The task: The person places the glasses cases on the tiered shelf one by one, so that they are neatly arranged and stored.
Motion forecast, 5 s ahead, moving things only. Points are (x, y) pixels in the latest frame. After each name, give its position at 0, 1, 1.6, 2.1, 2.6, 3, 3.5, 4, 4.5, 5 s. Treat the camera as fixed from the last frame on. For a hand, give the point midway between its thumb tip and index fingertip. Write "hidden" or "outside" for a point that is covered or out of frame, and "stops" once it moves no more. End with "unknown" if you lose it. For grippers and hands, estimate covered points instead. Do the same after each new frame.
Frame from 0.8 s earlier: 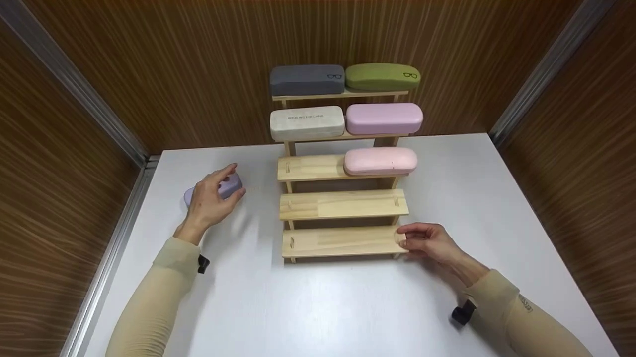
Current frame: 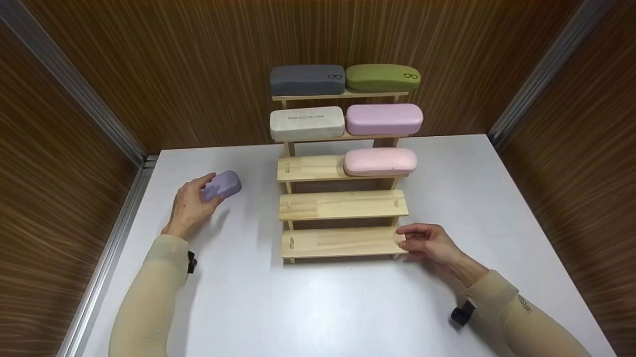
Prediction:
lavender glasses case: (214, 188) (214, 189) (215, 189) (216, 189) (217, 192) (216, 191) (217, 192) (219, 191) (226, 185) (234, 176)
left hand: (224, 184) (221, 188) (218, 189) (217, 190) (218, 192) (216, 191) (216, 193) (218, 192) (227, 185) (235, 178)

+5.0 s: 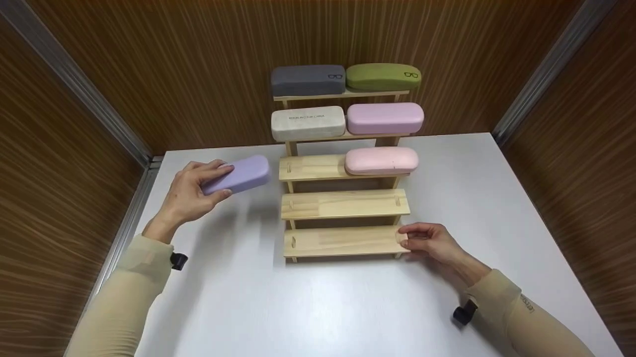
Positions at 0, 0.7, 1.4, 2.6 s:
lavender glasses case: (236, 176) (266, 163) (294, 164) (309, 163)
left hand: (237, 178) (267, 165) (295, 165) (310, 163)

